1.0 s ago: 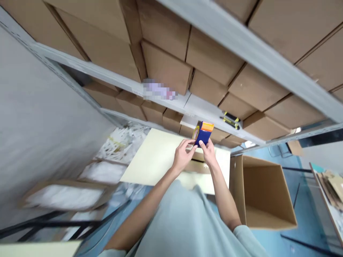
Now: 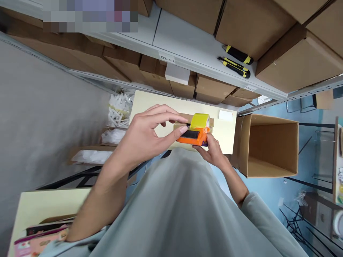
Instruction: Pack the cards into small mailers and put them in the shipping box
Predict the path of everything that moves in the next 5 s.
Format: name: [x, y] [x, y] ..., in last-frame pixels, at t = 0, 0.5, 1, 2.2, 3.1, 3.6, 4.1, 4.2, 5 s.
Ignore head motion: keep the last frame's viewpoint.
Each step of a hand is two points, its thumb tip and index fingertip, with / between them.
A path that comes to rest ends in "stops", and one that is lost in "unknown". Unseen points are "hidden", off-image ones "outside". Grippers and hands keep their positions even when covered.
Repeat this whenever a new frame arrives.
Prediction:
orange and blue tape dispenser: [195, 132] [208, 137] [208, 146] [185, 123] [184, 125] [189, 127] [227, 129] [231, 129] [226, 131]
left hand: [187, 127]/[187, 124] [196, 145]/[209, 147] unknown
right hand: [192, 145]/[195, 137] [202, 149]/[203, 144] [203, 154]/[206, 150] [185, 128]/[194, 130] [181, 130]/[188, 130] [184, 133]/[193, 132] unknown

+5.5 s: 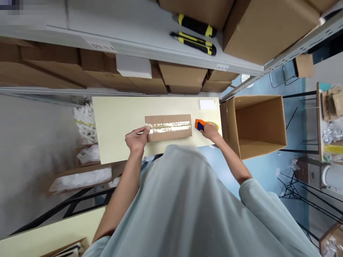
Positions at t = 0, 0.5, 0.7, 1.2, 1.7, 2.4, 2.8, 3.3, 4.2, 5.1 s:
orange and blue tape dispenser: [205, 126] [163, 72] [113, 4] [108, 2] [114, 7] [114, 7] [114, 7] [114, 7] [114, 7] outside
small cardboard mailer box: [169, 127] [169, 127] [169, 127] [169, 127] [167, 127] [165, 127] [166, 129] [165, 111] [156, 122] [154, 123]
left hand: [149, 127]/[148, 129] [141, 95]/[144, 78] [128, 64]/[114, 18] [131, 102]/[125, 86] [150, 131]/[145, 128] [160, 127]/[138, 123] [145, 131]/[136, 128] [140, 131]/[142, 129] [137, 131]/[134, 124] [61, 102]/[77, 90]
right hand: [200, 131]/[202, 129] [161, 85]/[165, 81] [117, 31]/[119, 25] [121, 30]/outside [175, 128]/[187, 120] [173, 123]/[189, 115] [185, 123]/[188, 120] [187, 125]/[186, 124] [171, 127]/[178, 121] [111, 21]/[119, 9]

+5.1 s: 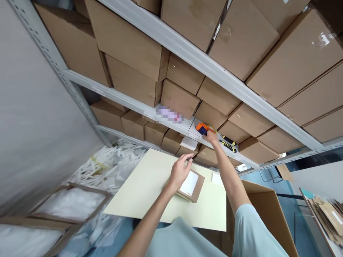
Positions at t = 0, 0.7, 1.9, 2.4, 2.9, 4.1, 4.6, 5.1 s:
orange and blue tape dispenser: [204, 129] [218, 186] [220, 206] [216, 208] [211, 202] [206, 210] [214, 184] [198, 204]
small cardboard mailer box: [189, 185] [189, 185] [189, 185] [189, 185] [189, 185] hidden [196, 180] [192, 187]
left hand: [190, 159]/[194, 156] [217, 197]/[216, 193] [216, 208]/[217, 210] [186, 209]/[185, 211] [184, 193]/[183, 195] unknown
right hand: [204, 135]/[207, 132] [219, 192]/[212, 192] [221, 219]/[221, 213] [216, 217]/[217, 210] [210, 210]/[212, 206] [207, 220]/[208, 214] [215, 191]/[215, 186] [203, 211]/[196, 208]

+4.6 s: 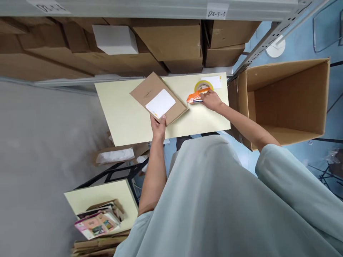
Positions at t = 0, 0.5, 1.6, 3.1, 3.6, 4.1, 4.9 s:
orange and blue tape dispenser: [199, 94] [182, 121] [197, 98] [199, 108] [121, 15] outside hidden
small cardboard mailer box: [159, 99] [163, 108] [167, 111] [162, 116] [155, 131] [155, 131] [162, 115]
left hand: [165, 115]/[155, 107] [150, 108]/[148, 100] [151, 110]/[149, 101] [188, 122]/[190, 120] [136, 57]/[120, 23] [119, 54]/[105, 24] [187, 127]/[185, 120]
right hand: [202, 101]/[202, 95] [188, 126]/[183, 124] [203, 103]/[199, 100] [198, 114]/[198, 111] [125, 32]/[133, 14] outside [195, 130]/[195, 125]

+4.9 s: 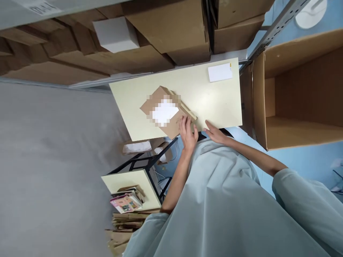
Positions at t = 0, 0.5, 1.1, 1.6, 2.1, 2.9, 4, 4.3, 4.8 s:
small cardboard mailer box: [167, 113] [165, 110] [171, 115] [170, 114] [169, 117] [173, 95] [169, 92] stops
white adhesive label: hidden hidden hidden hidden hidden hidden [220, 70] [223, 70] [234, 64]
left hand: [194, 125]/[191, 117] [192, 122]/[189, 113] [158, 83]/[159, 89] [151, 115]/[157, 116] [157, 118]/[167, 116] [169, 113]/[145, 97] [210, 76]/[208, 78] [214, 73]/[214, 74] [225, 83]/[227, 69]
right hand: [202, 128]/[203, 120] [187, 111]/[182, 113] [192, 116]/[188, 119] [193, 112]/[200, 106] [189, 112]/[195, 121] [201, 107]/[196, 94] [229, 75]/[228, 78] [227, 67]/[229, 65] [247, 56]/[244, 60]

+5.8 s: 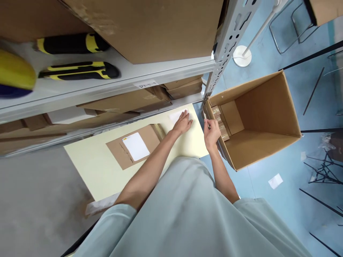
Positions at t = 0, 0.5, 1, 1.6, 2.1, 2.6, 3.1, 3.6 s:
white adhesive label: [205, 119] [164, 148] [120, 190] [15, 235] outside outside outside [35, 244]
white label backing paper: hidden hidden hidden hidden hidden hidden [36, 210] outside
left hand: [195, 120]/[192, 116] [158, 158]/[159, 159] [99, 196]/[113, 188] outside/[31, 252] outside outside [17, 216]/[12, 221] outside
right hand: [205, 121]/[204, 122] [162, 165]/[160, 161] [125, 194]/[123, 190] outside/[32, 224] outside/[27, 219] outside outside [28, 254]/[52, 243]

